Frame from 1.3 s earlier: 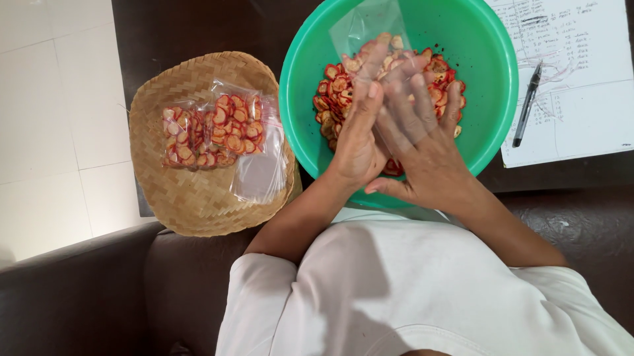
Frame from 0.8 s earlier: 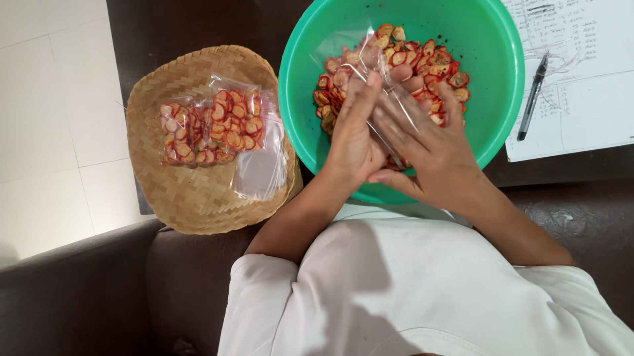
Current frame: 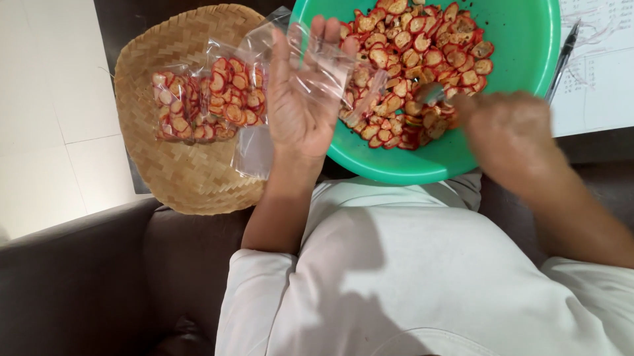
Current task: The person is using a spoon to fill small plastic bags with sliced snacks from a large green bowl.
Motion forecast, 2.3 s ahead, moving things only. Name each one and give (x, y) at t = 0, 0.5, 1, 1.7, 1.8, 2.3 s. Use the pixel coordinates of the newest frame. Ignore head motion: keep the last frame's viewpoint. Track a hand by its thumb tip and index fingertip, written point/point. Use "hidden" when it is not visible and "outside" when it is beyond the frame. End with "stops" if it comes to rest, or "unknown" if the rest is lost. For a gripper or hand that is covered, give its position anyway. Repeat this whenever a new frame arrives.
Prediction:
clear plastic zip bag: (313, 69) (300, 75) (298, 77) (305, 77) (305, 77) (307, 70)
metal spoon: (448, 98) (436, 36) (434, 61) (436, 78) (434, 82) (461, 86)
red-edged snack slice: hidden hidden hidden (393, 87) (391, 92) (398, 99)
left hand: (273, 36)/(305, 24) (262, 53)/(295, 37) (257, 54)/(290, 39) (267, 55)/(301, 39) (268, 54)/(300, 39) (266, 48)/(300, 31)
right hand: (486, 115)/(477, 122) (483, 27)/(483, 61) (453, 53)/(441, 51) (451, 72)/(449, 67) (454, 78)/(448, 71) (486, 74)/(474, 71)

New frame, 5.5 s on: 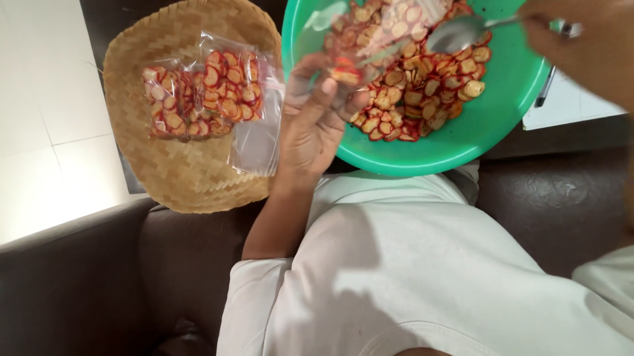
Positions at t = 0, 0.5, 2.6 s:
clear plastic zip bag: (371, 36) (358, 42) (373, 45)
metal spoon: (490, 25) (442, 57) hidden
left hand: (336, 87)/(327, 64) (318, 92)/(309, 65) (342, 93)/(336, 61)
right hand: (533, 16)/(525, 25) (463, 45)/(461, 46) unknown

